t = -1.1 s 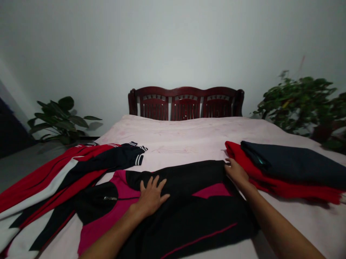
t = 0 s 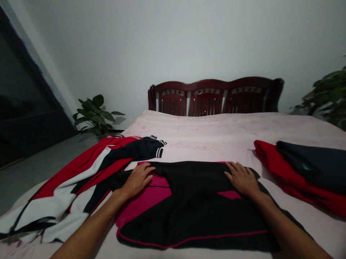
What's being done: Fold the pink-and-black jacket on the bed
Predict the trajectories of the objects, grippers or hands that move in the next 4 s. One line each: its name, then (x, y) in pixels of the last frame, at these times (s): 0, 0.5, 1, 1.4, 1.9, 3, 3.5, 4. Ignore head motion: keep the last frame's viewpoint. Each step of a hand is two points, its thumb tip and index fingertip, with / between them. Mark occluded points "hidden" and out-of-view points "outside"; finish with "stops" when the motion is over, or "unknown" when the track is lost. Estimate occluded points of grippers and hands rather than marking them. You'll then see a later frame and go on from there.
pink-and-black jacket: (192, 205) (192, 205) (186, 202) (190, 204) (164, 206) (166, 206) (169, 202) (187, 198)
left hand: (149, 173)/(153, 169) (173, 175)/(176, 173) (241, 198)/(233, 174) (233, 193)/(233, 172) (169, 173)/(171, 171) (188, 193)/(184, 177) (192, 184)/(188, 171) (172, 162)/(174, 160)

